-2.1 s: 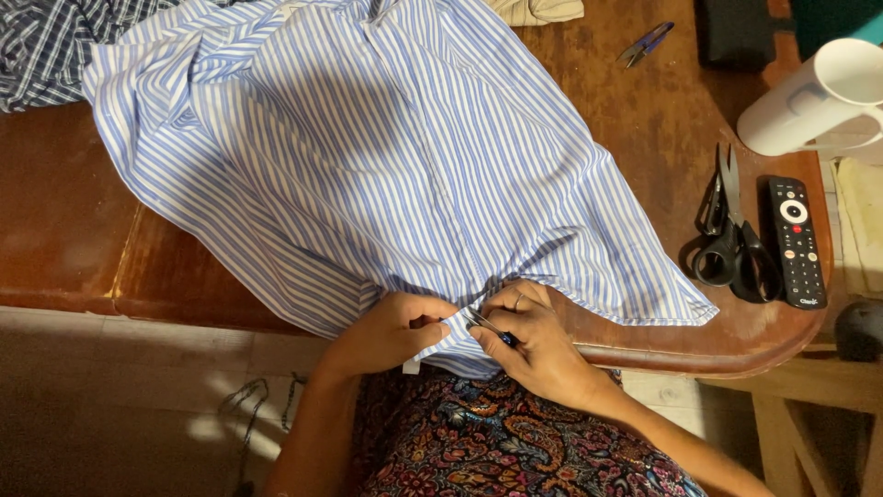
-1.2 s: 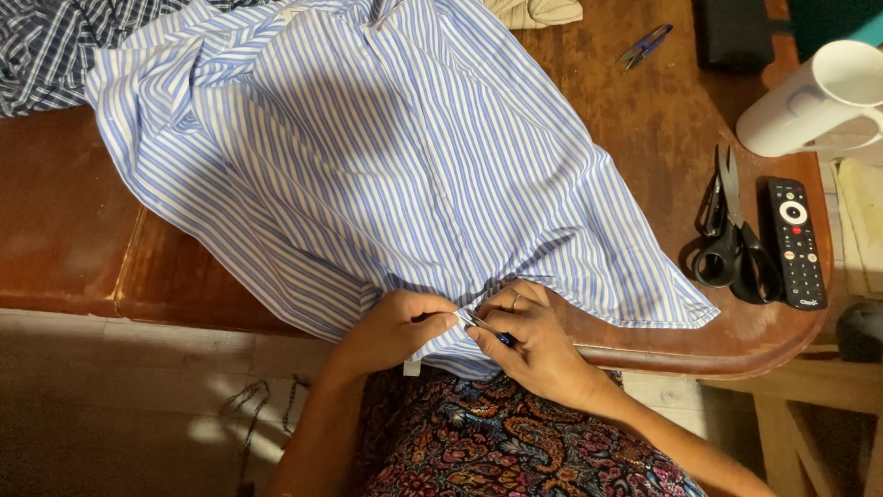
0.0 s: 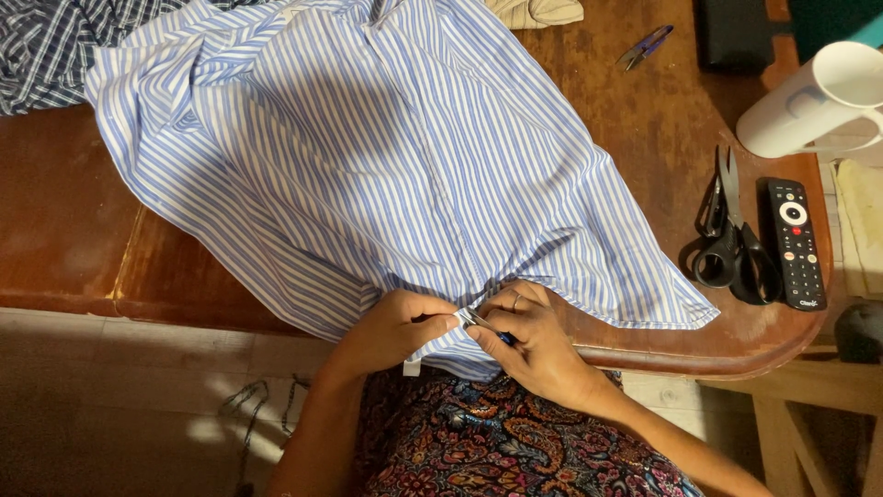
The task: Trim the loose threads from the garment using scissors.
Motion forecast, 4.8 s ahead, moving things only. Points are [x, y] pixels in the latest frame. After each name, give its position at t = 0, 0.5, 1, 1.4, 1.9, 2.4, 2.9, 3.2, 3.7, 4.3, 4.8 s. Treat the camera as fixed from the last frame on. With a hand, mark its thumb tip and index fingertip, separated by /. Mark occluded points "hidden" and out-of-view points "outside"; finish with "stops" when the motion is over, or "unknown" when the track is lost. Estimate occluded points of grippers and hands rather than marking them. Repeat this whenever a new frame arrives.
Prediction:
small blue-handled thread snips: [488, 327] [505, 317] [506, 324] [503, 325] [505, 325] [505, 325] [505, 325] [506, 325] [504, 325] [508, 317] [500, 323]
left hand: [449, 319]/[462, 314] [457, 333]/[460, 321] [472, 318]/[479, 306] [467, 324]/[479, 309] [466, 323]/[474, 313] [468, 324]/[478, 314] [469, 323]/[477, 312] [469, 322]/[476, 313] [468, 321]/[477, 314] [466, 323]/[471, 319] [463, 324]/[466, 322]
right hand: [471, 326]/[491, 346] [485, 316]/[499, 338] [489, 323]/[509, 344] [489, 328]/[508, 347] [490, 328]/[510, 346] [489, 325]/[511, 346] [489, 325]/[509, 346] [491, 324]/[511, 346] [487, 324]/[509, 345] [487, 316]/[506, 335] [484, 325]/[503, 348]

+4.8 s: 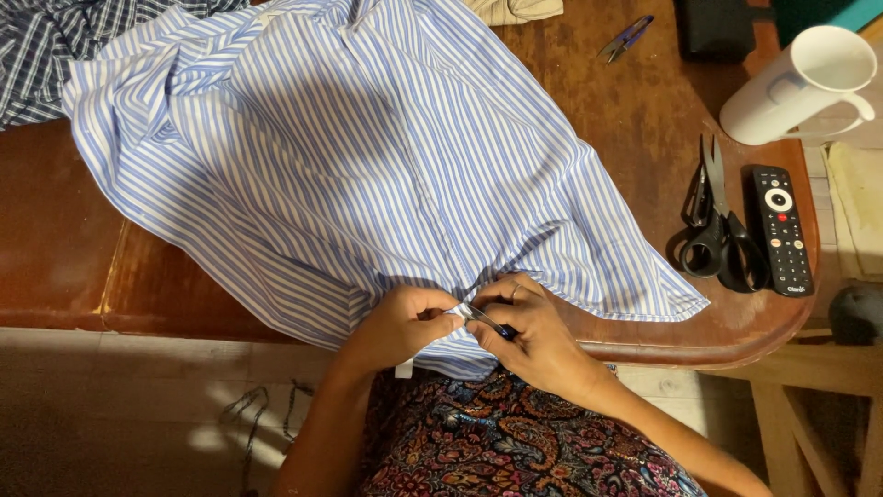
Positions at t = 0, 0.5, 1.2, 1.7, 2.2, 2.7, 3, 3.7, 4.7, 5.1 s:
left hand: [453, 323]/[457, 322] [452, 323]/[457, 322] [454, 322]/[453, 326] [453, 321]/[456, 323] [458, 319]/[454, 328] [456, 314]/[447, 339] [449, 303]/[437, 333] stops

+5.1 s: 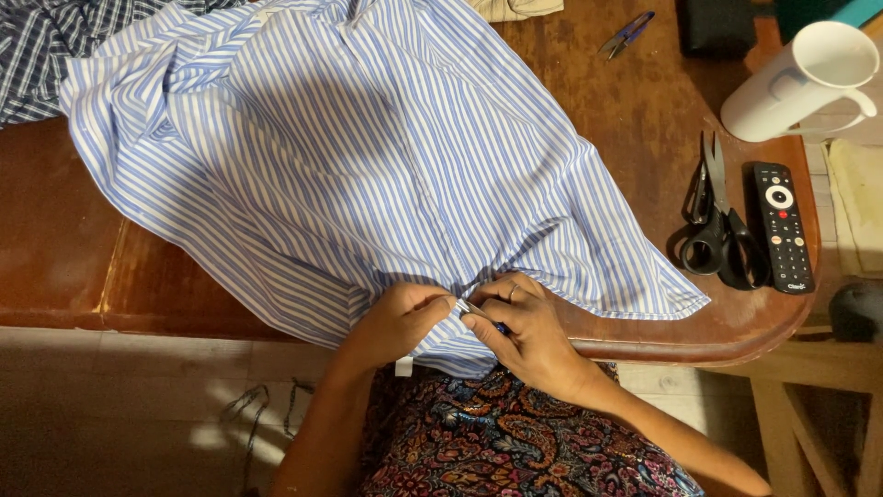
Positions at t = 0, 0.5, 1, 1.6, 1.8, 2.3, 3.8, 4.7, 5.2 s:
small blue-handled thread snips: [484, 316] [503, 307] [507, 306] [497, 317] stops
left hand: [446, 306]/[440, 331] [448, 307]/[458, 325] [462, 318]/[468, 307] [461, 315]/[471, 301] [462, 315]/[470, 301] [461, 316]/[470, 302] [455, 315]/[466, 301] stops
right hand: [466, 313]/[484, 334] [481, 307]/[493, 328] [485, 303]/[505, 326] [483, 320]/[501, 339] [481, 322]/[502, 344] [482, 321]/[500, 340] [474, 318]/[494, 338] stops

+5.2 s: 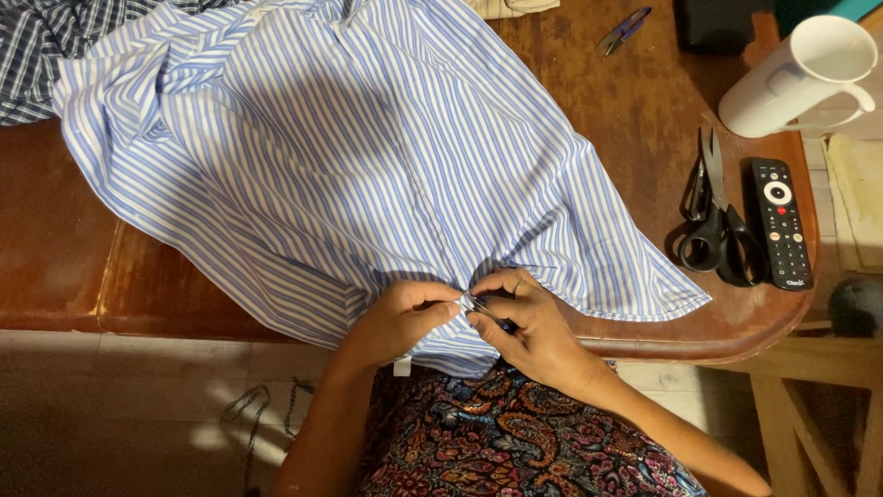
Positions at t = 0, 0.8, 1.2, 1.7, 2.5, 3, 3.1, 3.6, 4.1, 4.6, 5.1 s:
left hand: [449, 313]/[463, 306] [454, 315]/[466, 304] [455, 316]/[467, 303] [454, 313]/[469, 299] [456, 326]/[470, 305] stops
right hand: [469, 317]/[492, 336] [472, 311]/[490, 334] [476, 304]/[494, 331] [477, 313]/[493, 334] [474, 309]/[501, 333] [467, 324]/[499, 346] [468, 324]/[497, 346] [468, 324]/[498, 346] [468, 323]/[497, 345] [467, 318]/[495, 340] [468, 325]/[467, 309]

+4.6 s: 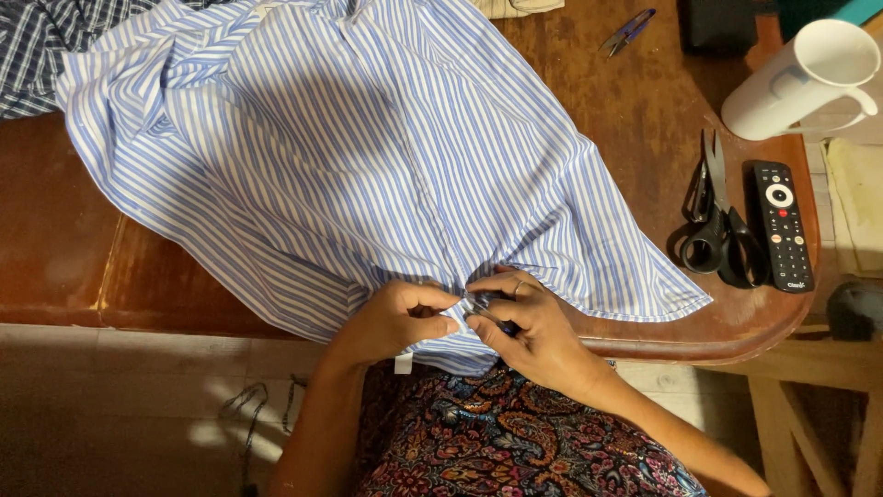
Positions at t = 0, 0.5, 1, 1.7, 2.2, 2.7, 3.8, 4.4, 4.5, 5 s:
small blue-handled thread snips: [491, 318] [503, 316] [511, 300] [501, 296] [486, 311] [487, 314] [492, 303] [486, 313] stops
left hand: [454, 331]/[464, 307] [454, 328]/[461, 307] [455, 328]/[461, 308] [463, 313]/[464, 298] [453, 315]/[458, 302] stops
right hand: [470, 316]/[497, 338] [470, 323]/[469, 306] [482, 306]/[482, 306] [497, 300]/[485, 313] [477, 317]/[488, 341] [477, 323]/[491, 343] [478, 308]/[497, 335] [476, 320]/[496, 344] stops

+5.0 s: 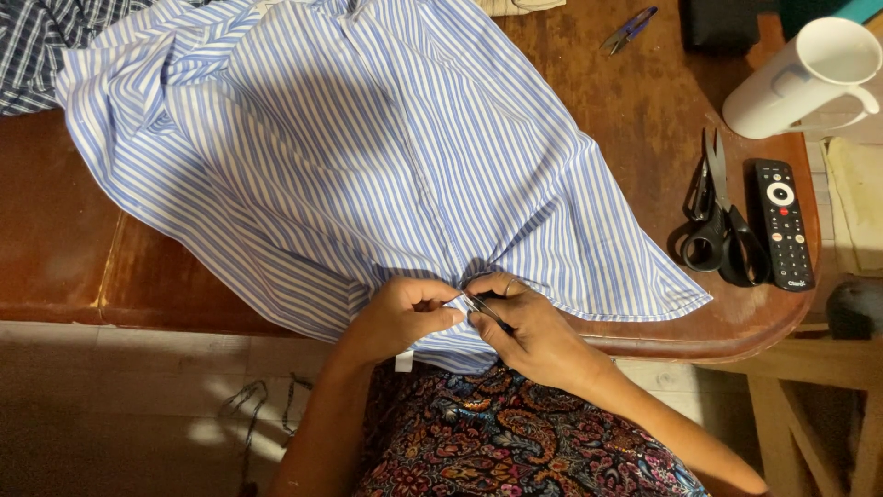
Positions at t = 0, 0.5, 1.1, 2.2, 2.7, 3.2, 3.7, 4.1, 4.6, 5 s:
small blue-handled thread snips: [486, 311] [537, 267] [568, 257] [557, 313] [604, 285] [590, 263] [526, 287] stops
left hand: [455, 317]/[459, 299] [443, 307]/[452, 292] [408, 305]/[414, 316] [478, 272]/[494, 272] [426, 217]/[448, 255] [493, 271]/[505, 278] [466, 266]/[491, 277] stops
right hand: [474, 316]/[500, 341] [512, 274]/[508, 274] [538, 261]/[551, 261] [538, 304]/[553, 298] [576, 292]/[574, 272] [594, 277]/[586, 308] [515, 292]/[534, 316] stops

